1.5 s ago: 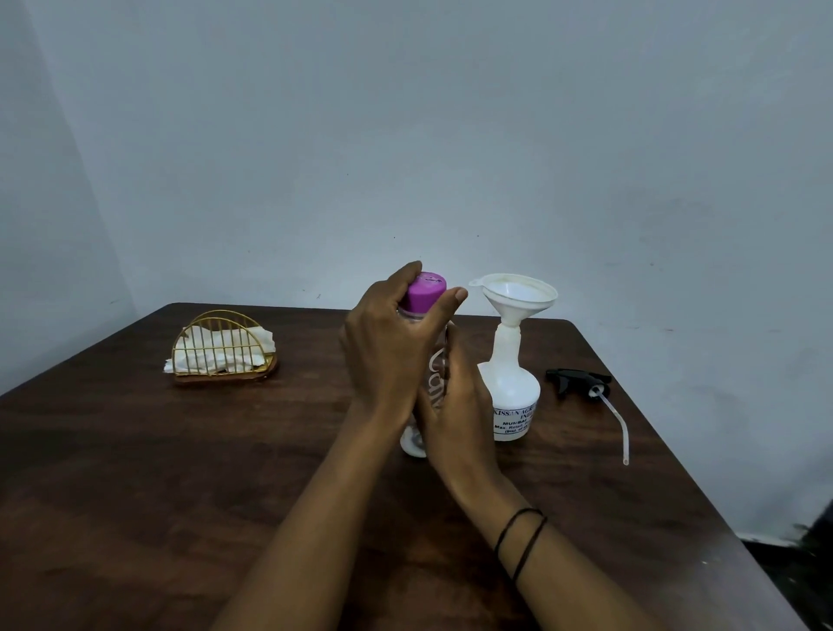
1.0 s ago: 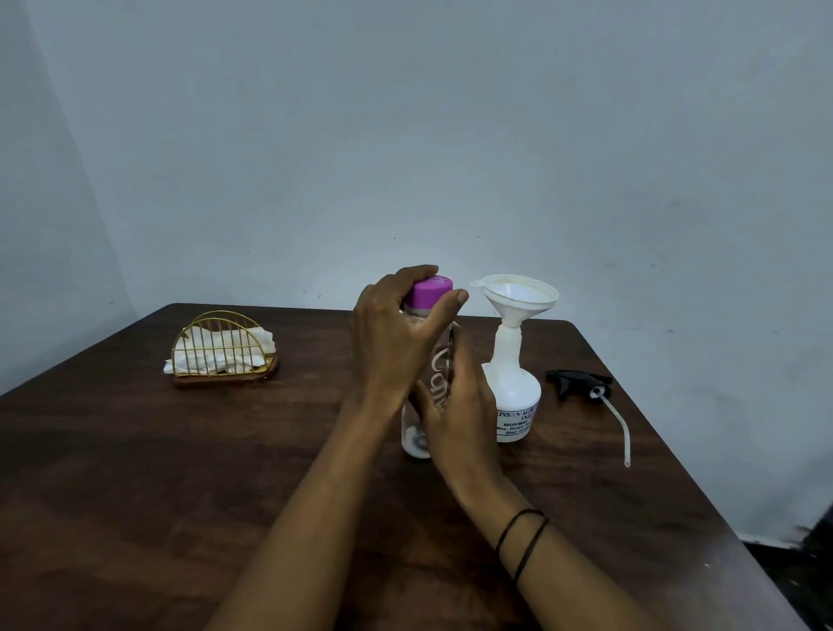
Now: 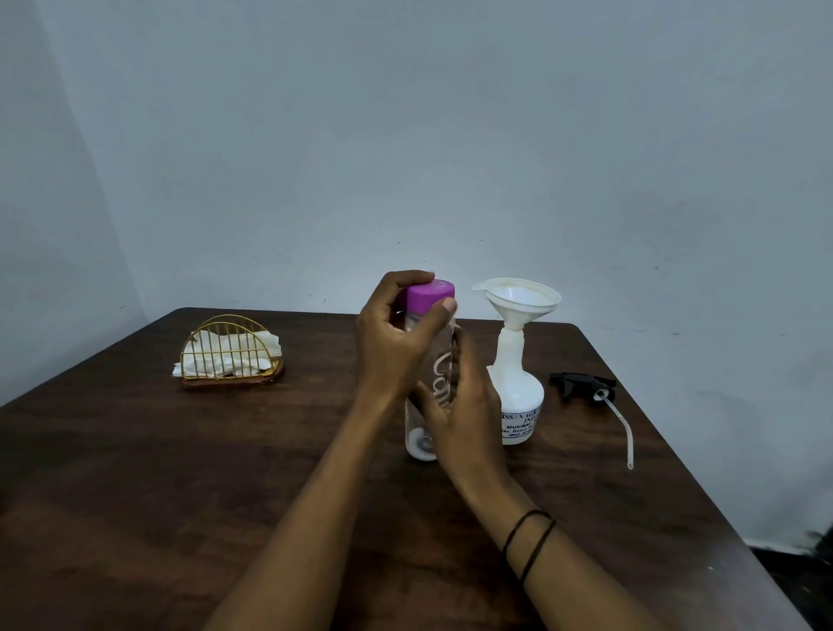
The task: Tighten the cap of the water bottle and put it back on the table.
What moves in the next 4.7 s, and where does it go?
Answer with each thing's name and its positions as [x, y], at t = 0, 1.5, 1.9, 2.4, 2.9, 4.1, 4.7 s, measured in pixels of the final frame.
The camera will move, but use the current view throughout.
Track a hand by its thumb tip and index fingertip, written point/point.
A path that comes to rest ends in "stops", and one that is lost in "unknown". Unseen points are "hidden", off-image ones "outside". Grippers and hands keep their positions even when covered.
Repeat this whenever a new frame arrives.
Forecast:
left hand: [449, 300]/[432, 278] [442, 309]/[437, 273] [457, 300]/[448, 278] [435, 290]/[444, 277] [450, 292]/[415, 256] [447, 302]/[418, 271] [446, 298]/[431, 273]

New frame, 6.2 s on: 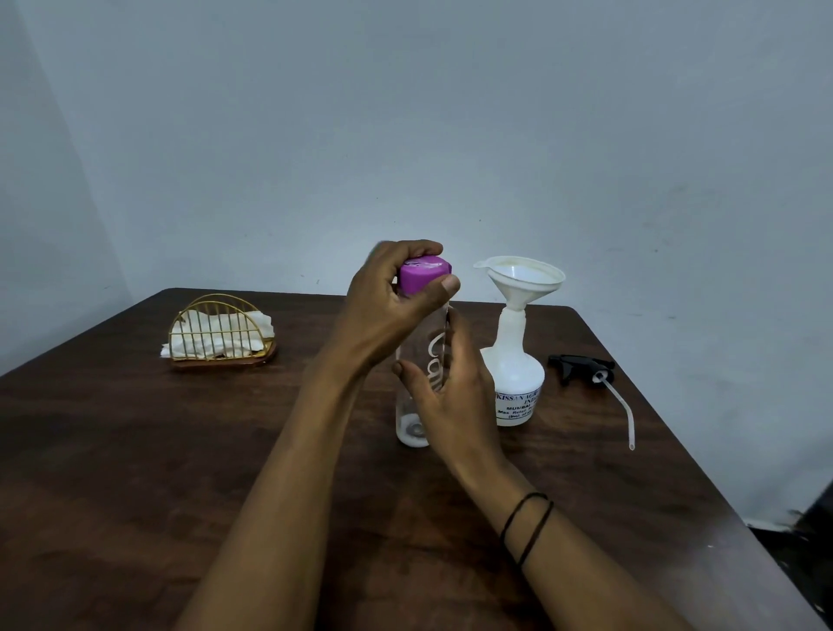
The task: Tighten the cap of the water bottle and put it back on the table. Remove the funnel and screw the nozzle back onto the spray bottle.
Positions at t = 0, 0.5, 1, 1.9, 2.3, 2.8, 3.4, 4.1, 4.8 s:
clear water bottle: [422, 362] [420, 359] [419, 361] [408, 356] [387, 329] [376, 327] stops
purple bottle cap: [426, 273] [421, 271] [420, 272] [408, 268] [390, 248] [374, 250] stops
white plastic funnel: [523, 281] [523, 281] [523, 281] [523, 281] [523, 281] [523, 281] [523, 281] [526, 278] [458, 292]
left hand: [450, 276]/[441, 246] [440, 273]/[433, 247] [430, 267]/[430, 249] [416, 271]/[400, 234] [381, 272]/[350, 240] [388, 296]/[354, 257] [378, 276]/[354, 262] [493, 294]/[478, 248] [415, 269]/[424, 250]
right hand: [398, 360]/[443, 304] [397, 359]/[436, 307] [396, 360]/[431, 306] [381, 366]/[420, 312] [368, 335]/[390, 295] [367, 335]/[380, 292] [501, 305]/[518, 280] [546, 302]/[568, 265] [473, 313]/[497, 277]

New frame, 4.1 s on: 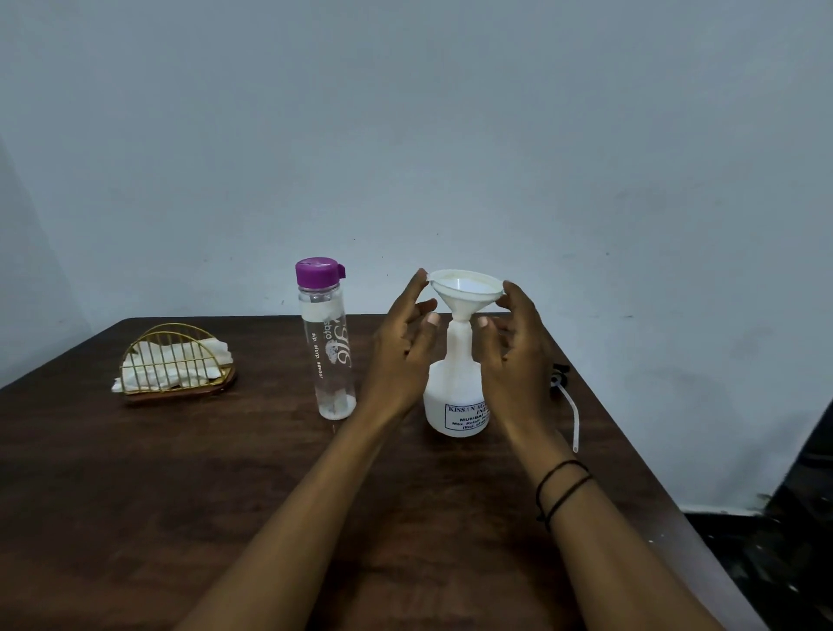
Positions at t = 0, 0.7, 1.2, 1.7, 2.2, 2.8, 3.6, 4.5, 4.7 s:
white plastic funnel: [465, 293] [394, 312] [298, 356] [272, 380] [280, 389] [246, 394] stops
black spray nozzle with tube: [558, 373] [558, 373] [558, 373] [558, 373] [558, 373] [558, 373] [531, 377] [554, 136] [507, 148]
left hand: [434, 310]/[418, 266] [351, 292]/[359, 272] [256, 326]/[264, 335] [223, 353]/[244, 367] [243, 362]/[253, 378] [293, 326]/[295, 353] [455, 385]/[440, 352] [475, 400]/[452, 354] [475, 401]/[450, 353]
right hand: [485, 315]/[503, 278] [413, 331]/[435, 294] [349, 395]/[353, 331] [355, 404]/[356, 359] [357, 409]/[355, 368] [553, 317]/[549, 317] [538, 385]/[547, 373] [536, 183]/[568, 166] [504, 184]/[528, 163]

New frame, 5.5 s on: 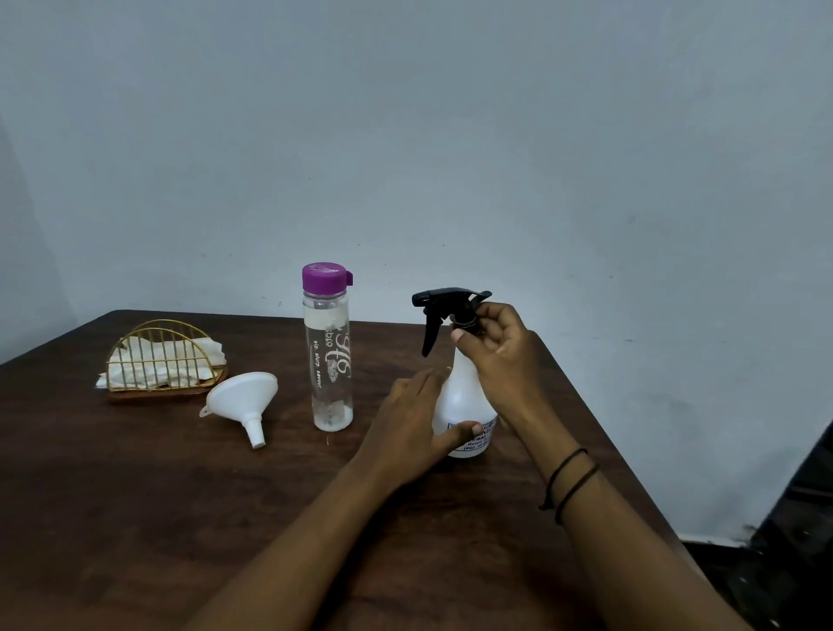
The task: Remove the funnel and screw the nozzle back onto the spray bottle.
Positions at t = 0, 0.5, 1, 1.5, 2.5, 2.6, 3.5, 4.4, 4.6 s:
black spray nozzle with tube: [452, 306] [456, 315] [460, 315] [458, 310] [462, 309] [462, 308] [467, 312] stops
left hand: [481, 420]/[454, 371] [480, 418]/[453, 365] [481, 419]/[453, 371] [479, 419]/[455, 384] [479, 421]/[447, 387] stops
right hand: [457, 335]/[470, 314] [454, 345]/[470, 329] [449, 338]/[464, 335] [446, 334]/[466, 334] [452, 335]/[462, 328] [448, 335]/[467, 331] [446, 330]/[463, 337] [449, 333]/[457, 338] [449, 339]/[465, 336]

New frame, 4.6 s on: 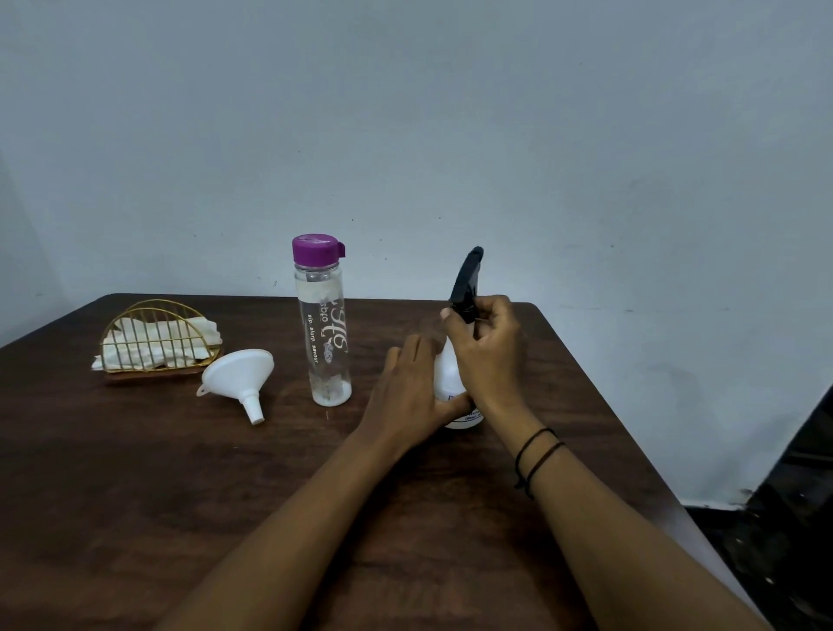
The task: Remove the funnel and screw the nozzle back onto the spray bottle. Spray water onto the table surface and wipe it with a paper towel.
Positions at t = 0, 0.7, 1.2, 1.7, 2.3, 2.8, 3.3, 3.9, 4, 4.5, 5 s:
black spray nozzle with tube: [466, 284] [463, 281] [464, 281] [464, 285] [480, 293] [480, 291] [480, 294] [531, 353] [536, 378] [534, 378] [518, 378]
white spray bottle: [450, 377] [457, 376] [459, 377] [457, 379] [477, 399] [473, 395] [475, 401] [645, 496] [667, 522] [688, 523] [674, 505]
left hand: [477, 390]/[443, 353] [481, 395]/[441, 355] [490, 395]/[451, 341] [491, 386]/[466, 352] [509, 425]/[488, 363] [499, 415]/[457, 369] [510, 426]/[492, 361] [391, 339]/[401, 335] [392, 340]/[402, 338] [396, 345]/[406, 344] [399, 348]/[409, 347]
right hand: [445, 309]/[462, 306] [446, 308]/[452, 302] [446, 314]/[440, 315] [440, 312]/[438, 321] [443, 322]/[460, 338] [443, 318]/[457, 330] [440, 315]/[451, 313] [505, 382]/[507, 374] [511, 411]/[506, 397] [512, 422]/[522, 430] [501, 427]/[504, 411]

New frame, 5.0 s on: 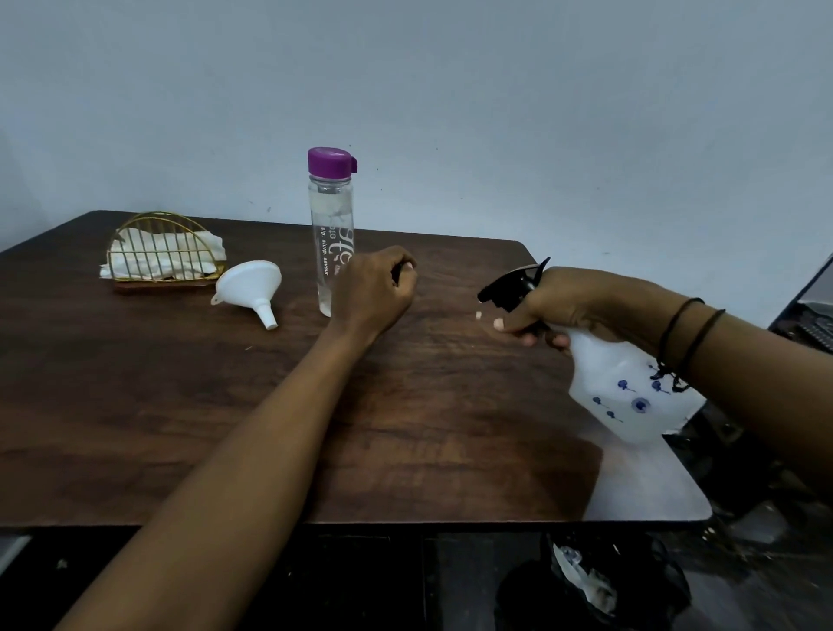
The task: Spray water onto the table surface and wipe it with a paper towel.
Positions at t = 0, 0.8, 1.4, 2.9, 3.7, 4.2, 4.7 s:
black spray nozzle with tube: [512, 289] [507, 284] [569, 200] hidden hidden hidden [566, 211]
white spray bottle: [629, 385] [618, 383] [550, 318] [533, 301] stops
white paper towel: hidden hidden hidden hidden [200, 240] [186, 202] [248, 185]
left hand: [407, 261]/[415, 263] [410, 265]/[417, 265] [407, 265]/[414, 265] [175, 227]/[184, 223] [179, 255]/[172, 219] [180, 230]/[162, 206] [221, 207]/[197, 194]
right hand: [495, 328]/[496, 319] [492, 327]/[499, 329] [524, 231]/[530, 225] [223, 219]/[218, 218] [232, 243]/[214, 242] [220, 177]/[217, 178] [283, 146]/[279, 122]

